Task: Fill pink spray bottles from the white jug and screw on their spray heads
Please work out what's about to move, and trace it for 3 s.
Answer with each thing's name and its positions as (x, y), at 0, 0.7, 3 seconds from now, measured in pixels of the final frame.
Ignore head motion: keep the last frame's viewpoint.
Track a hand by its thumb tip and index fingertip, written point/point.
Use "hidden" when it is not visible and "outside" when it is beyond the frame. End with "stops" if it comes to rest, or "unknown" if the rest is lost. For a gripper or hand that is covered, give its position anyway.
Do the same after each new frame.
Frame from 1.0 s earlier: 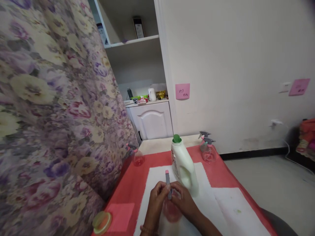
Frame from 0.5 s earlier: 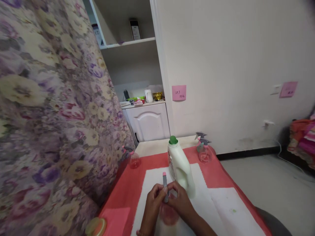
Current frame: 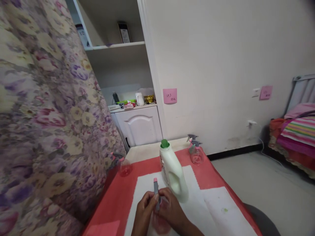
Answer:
pink spray bottle with grey head: (160, 220) (161, 220) (173, 218)
left hand: (159, 193)/(160, 201) (159, 194)/(160, 202) (167, 221)/(164, 215)
right hand: (155, 207)/(157, 199) (156, 207)/(156, 201) (182, 213)/(178, 202)

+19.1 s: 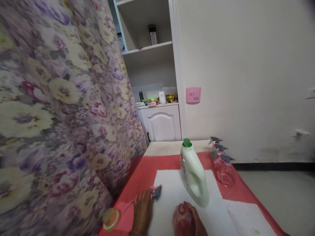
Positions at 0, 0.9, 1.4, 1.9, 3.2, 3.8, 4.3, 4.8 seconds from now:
clear pink bottle: (183, 220) (184, 224) (184, 224) (177, 211) stops
white jug with green spout: (193, 173) (193, 173) (193, 173) (193, 173) (193, 175) (216, 197) (213, 204) (207, 203)
left hand: (150, 199)/(154, 192) (146, 207)/(153, 195) (149, 210)/(155, 198) (150, 209)/(155, 198) (150, 209)/(153, 197) (150, 208)/(154, 197) (155, 210)/(154, 200) (178, 219)/(170, 195)
right hand: (179, 226)/(184, 205) (190, 224)/(192, 205) (184, 227)/(189, 207) (179, 220)/(184, 201) (195, 175)/(199, 180) (221, 190)/(219, 184) (224, 207)/(211, 187) (219, 205)/(205, 187)

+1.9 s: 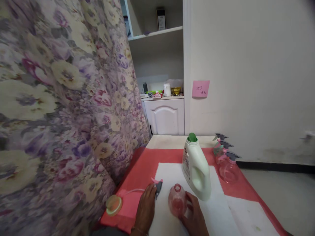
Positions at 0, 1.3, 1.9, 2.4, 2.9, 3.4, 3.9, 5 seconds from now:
white jug with green spout: (196, 167) (196, 169) (220, 192) (218, 199) (212, 198) (221, 205) (221, 204) (220, 196)
left hand: (151, 198)/(156, 188) (151, 197)/(154, 187) (151, 197)/(155, 187) (156, 200)/(156, 190) (178, 209)/(172, 186) (155, 224)/(157, 209) (163, 221)/(162, 202) (179, 212)/(172, 189)
right hand: (180, 210)/(185, 193) (199, 169)/(202, 174) (227, 186)/(225, 179) (231, 203)/(217, 182) (225, 200)/(211, 182) (226, 202)/(213, 183) (226, 202)/(212, 182) (219, 192)/(204, 175)

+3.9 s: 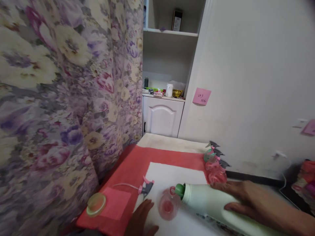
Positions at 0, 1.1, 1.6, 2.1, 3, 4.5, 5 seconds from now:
white jug with green spout: (220, 209) (222, 202) (223, 201) (225, 201) (230, 199) stops
left hand: (150, 225)/(152, 204) (168, 216)/(163, 192) stops
right hand: (226, 207)/(212, 187) (221, 197)/(205, 180) unknown

